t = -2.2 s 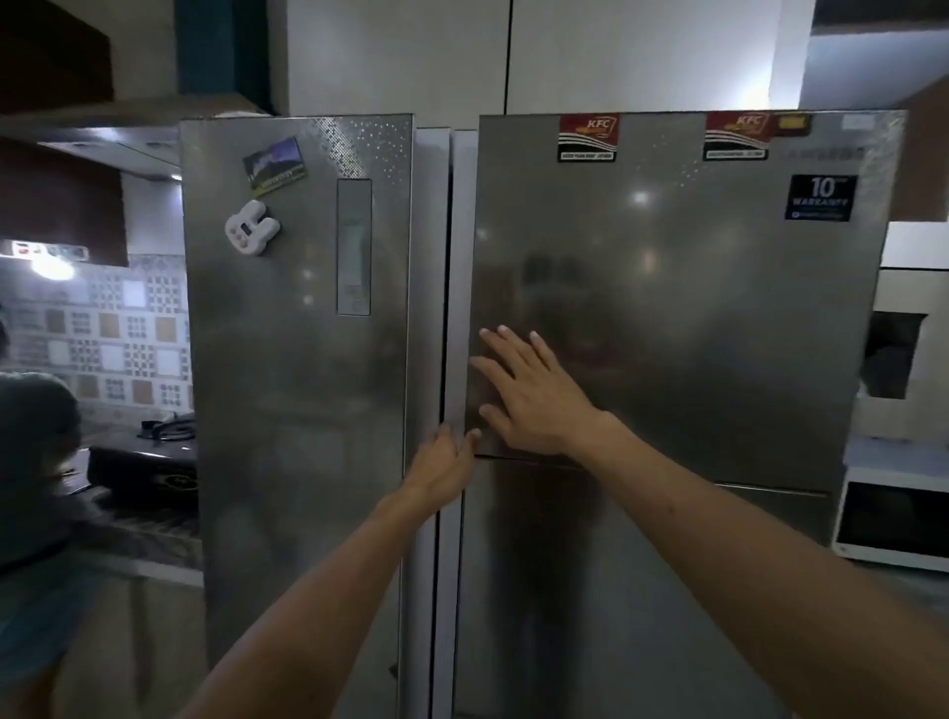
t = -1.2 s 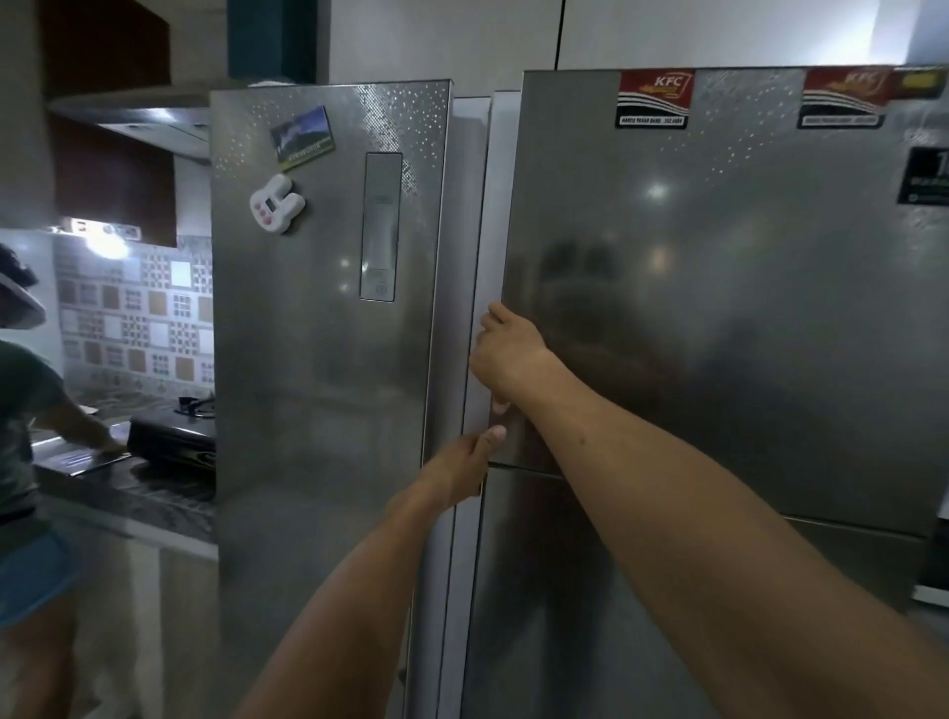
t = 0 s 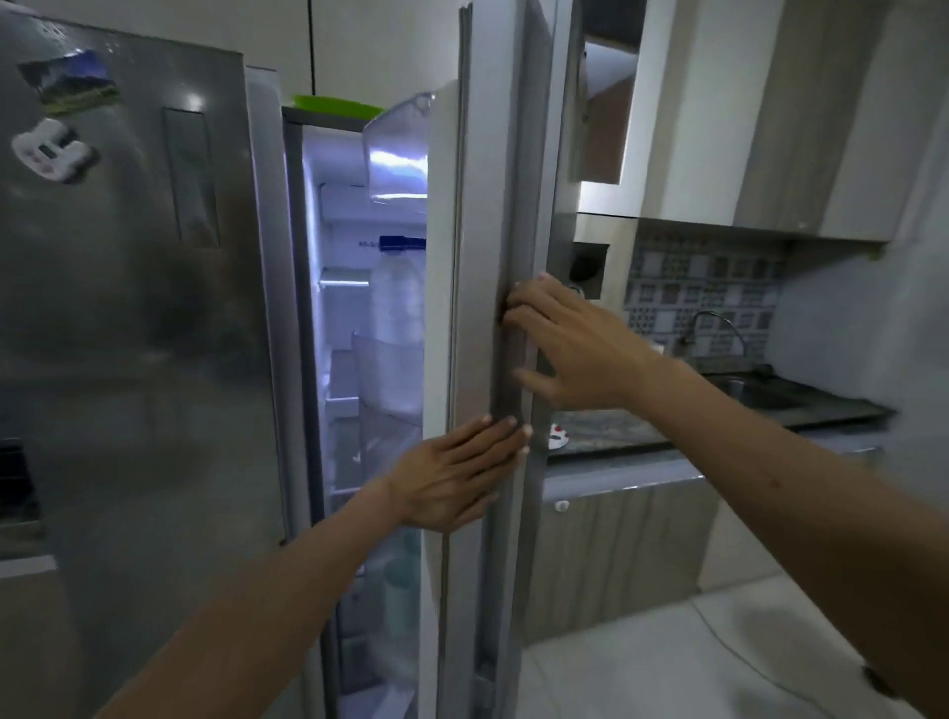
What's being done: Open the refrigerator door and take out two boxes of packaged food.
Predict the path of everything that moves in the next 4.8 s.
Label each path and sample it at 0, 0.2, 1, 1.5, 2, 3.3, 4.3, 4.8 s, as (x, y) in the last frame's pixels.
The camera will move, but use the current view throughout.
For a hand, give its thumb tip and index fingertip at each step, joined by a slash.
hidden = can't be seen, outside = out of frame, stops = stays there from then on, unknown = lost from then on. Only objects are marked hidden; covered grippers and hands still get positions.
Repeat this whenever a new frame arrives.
steel refrigerator door with stickers: (486, 400) (517, 410) (598, 439) (609, 442) (647, 444) stops
clear box of sliced sandwich: hidden hidden (424, 368) (424, 368) (424, 368) (412, 357) (404, 365) (396, 385)
clear box of sliced sandwich: hidden hidden (450, 368) (450, 368) (450, 368) (440, 364) (446, 372) (446, 389)
left hand: (498, 487)/(524, 444) (555, 504)/(565, 476) (693, 548)/(739, 515) (720, 541)/(755, 503) (546, 533)/(587, 507) (420, 365)/(404, 353) (422, 369)/(394, 354) (413, 392)/(386, 369)
right hand: (513, 369)/(508, 316) (569, 376)/(581, 313) (775, 391)/(822, 386) (811, 385)/(838, 388) (589, 308)/(596, 267) (446, 354)/(465, 355) (429, 366)/(450, 362) (425, 381)/(454, 378)

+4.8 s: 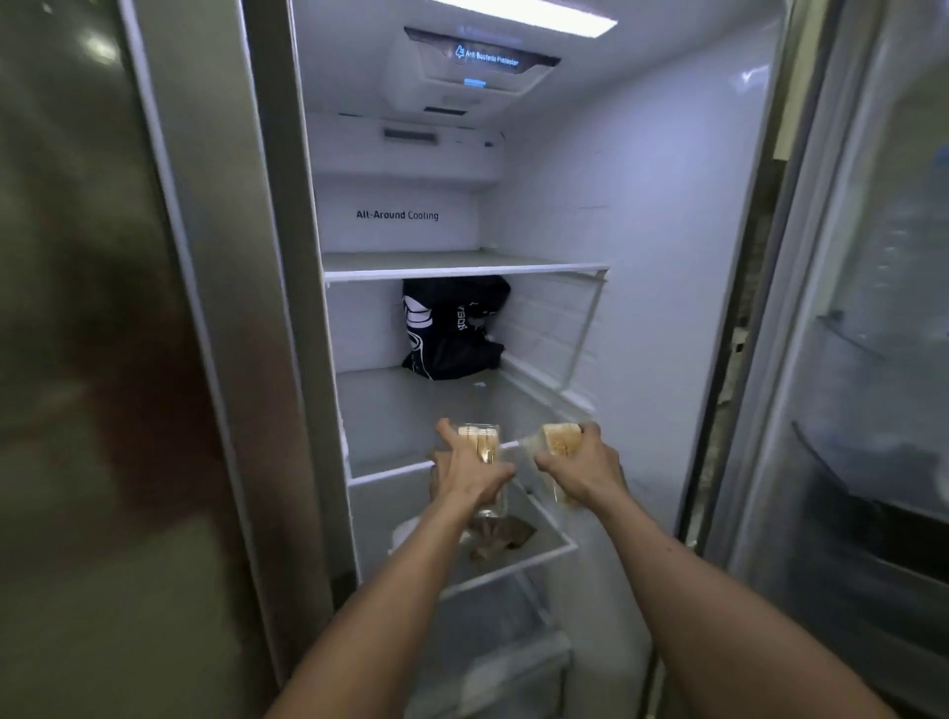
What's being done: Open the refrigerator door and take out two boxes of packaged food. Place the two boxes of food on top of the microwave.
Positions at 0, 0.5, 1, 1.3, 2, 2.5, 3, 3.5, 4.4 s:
clear box of sliced sandwich: (479, 460) (526, 614) outside outside outside outside outside outside (755, 352)
clear box of sliced sandwich: (560, 454) (644, 611) outside hidden hidden outside outside outside (784, 348)
left hand: (512, 470)/(450, 425) (576, 642)/(495, 552) outside unknown
right hand: (533, 448)/(572, 433) (613, 609)/(655, 568) outside unknown

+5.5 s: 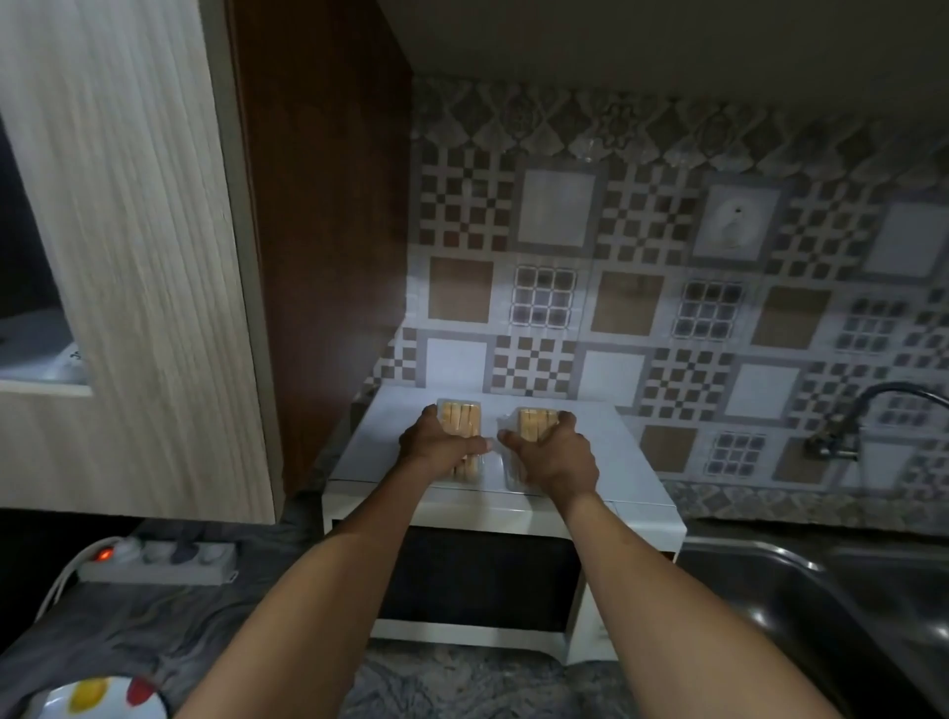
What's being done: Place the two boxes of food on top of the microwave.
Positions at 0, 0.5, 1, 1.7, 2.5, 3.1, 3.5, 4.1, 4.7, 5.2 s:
left hand: (502, 442)/(460, 422) (463, 436)/(398, 411) (229, 567)/(190, 541) unknown
right hand: (502, 430)/(556, 419) (510, 420)/(553, 405) (307, 529)/(357, 483) unknown

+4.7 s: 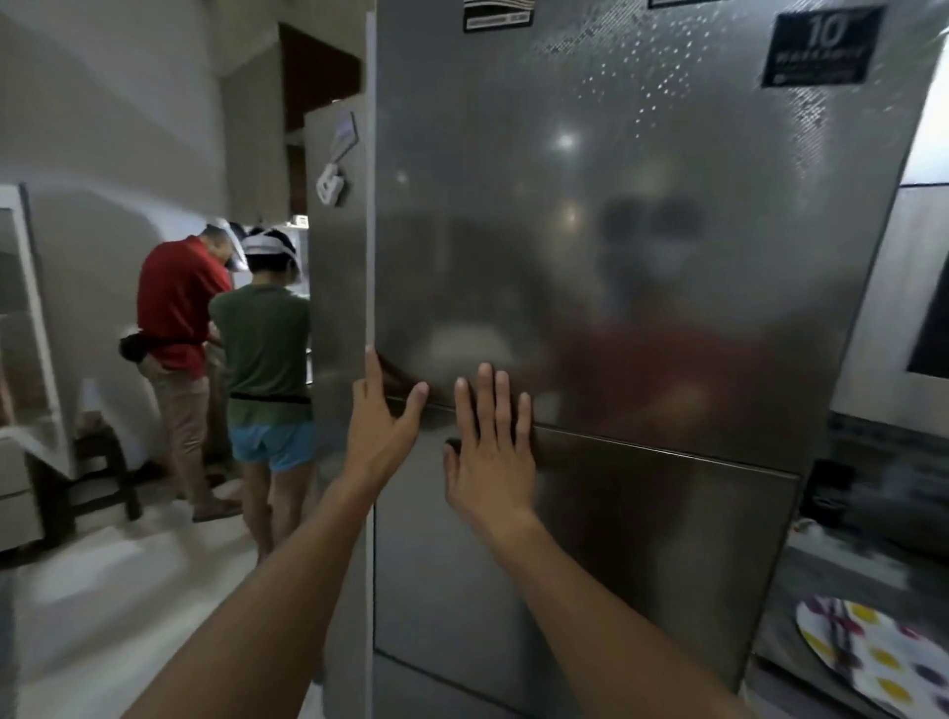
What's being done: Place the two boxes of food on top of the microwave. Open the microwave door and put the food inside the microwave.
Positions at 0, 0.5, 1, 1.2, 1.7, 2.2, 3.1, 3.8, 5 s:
steel refrigerator door with stickers: (593, 415) (589, 405) (600, 407) (599, 406) (571, 417) (571, 417) hidden hidden hidden
left hand: (424, 387)/(370, 343) (462, 404)/(415, 355) (489, 427)/(466, 370) (485, 431)/(469, 379) (703, 547)/(720, 528) outside outside outside outside
right hand: (449, 441)/(472, 376) (501, 432)/(504, 371) (536, 435)/(533, 379) (542, 440)/(535, 383) (790, 508)/(805, 448) outside outside outside outside

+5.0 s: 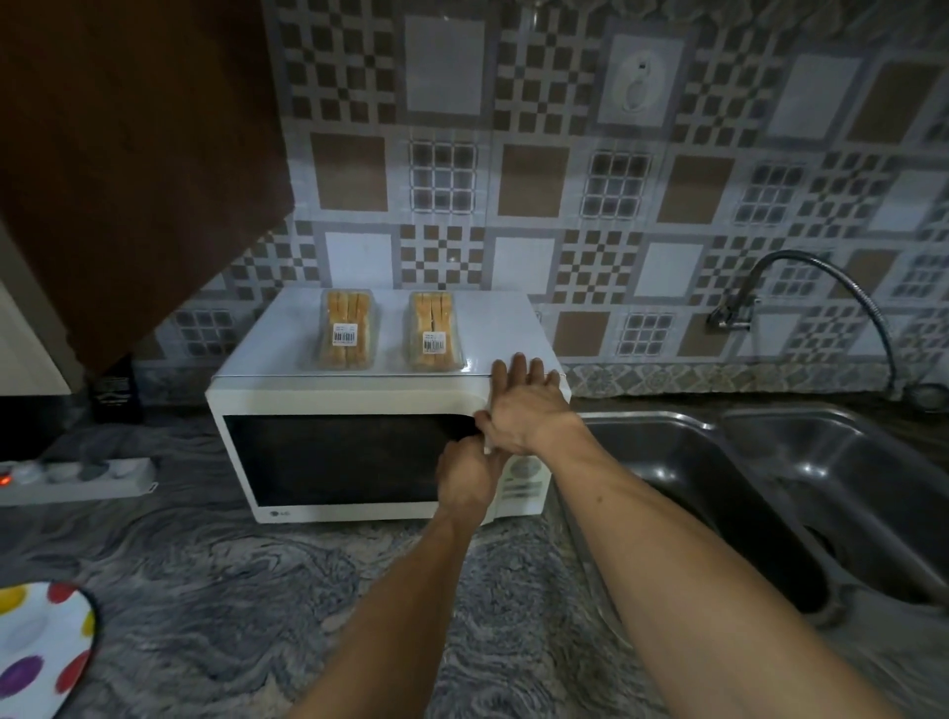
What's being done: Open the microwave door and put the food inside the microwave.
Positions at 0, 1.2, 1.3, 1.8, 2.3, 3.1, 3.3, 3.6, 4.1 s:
white microwave door with dark window: (356, 458) (352, 501) (345, 515) (262, 611) (125, 662) (131, 639) (125, 594) stops
left hand: (509, 441)/(491, 463) (358, 451)/(360, 423) (354, 453)/(353, 433) (245, 511)/(252, 493) (101, 550)/(99, 549) (63, 537)/(65, 510) (127, 478)/(126, 451) (291, 396)/(263, 372) (380, 318)/(319, 274)
right hand: (481, 411)/(502, 357) (450, 486)/(479, 413) (438, 511)/(471, 431) outside/(269, 593) outside outside/(4, 620) (180, 603)/(214, 525) (373, 437)/(396, 399) (421, 321)/(461, 291)

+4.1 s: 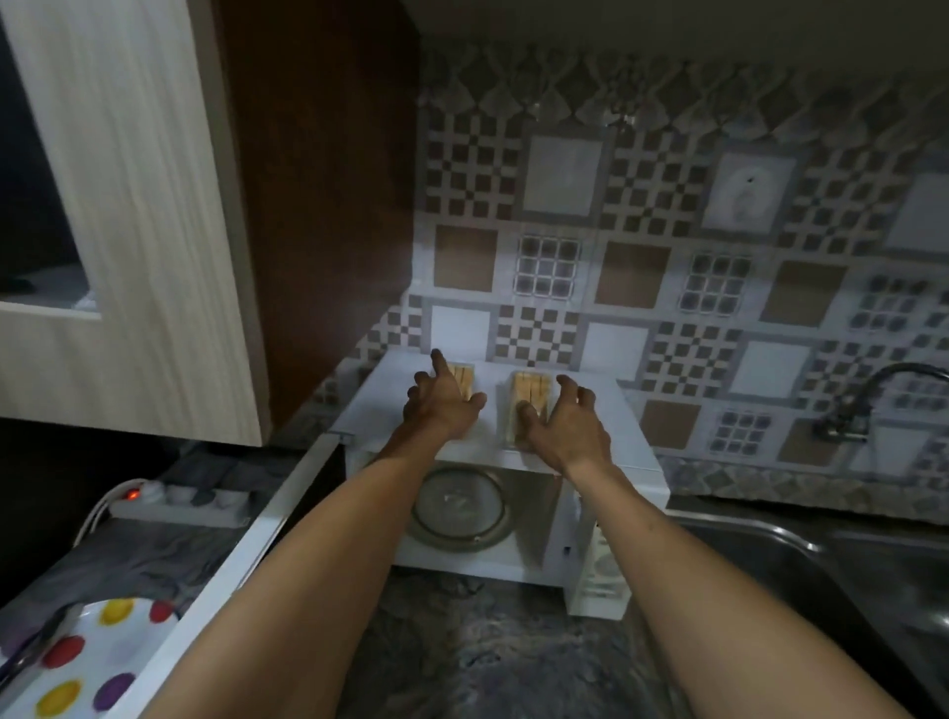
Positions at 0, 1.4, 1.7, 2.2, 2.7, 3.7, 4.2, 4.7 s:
clear box of sliced sandwich: (458, 391) (407, 596) (412, 658) (425, 680) (413, 695) (403, 698) (399, 712) (406, 696)
clear box of sliced sandwich: (529, 403) (513, 627) (509, 683) (499, 685) (496, 695) (488, 717) stops
clear plastic lid with label: hidden hidden hidden hidden (413, 695) (415, 683) (408, 668) (423, 557)
left hand: (483, 393)/(433, 347) (434, 607)/(405, 534) (440, 663)/(408, 603) (463, 694)/(418, 632) (362, 684)/(352, 687) outside outside (390, 671)/(381, 641)
right hand: (524, 401)/(561, 375) (481, 629)/(533, 578) (482, 684)/(531, 633) (463, 697)/(511, 640) (456, 689)/(466, 662) outside (407, 712)/outside (434, 540)/(436, 530)

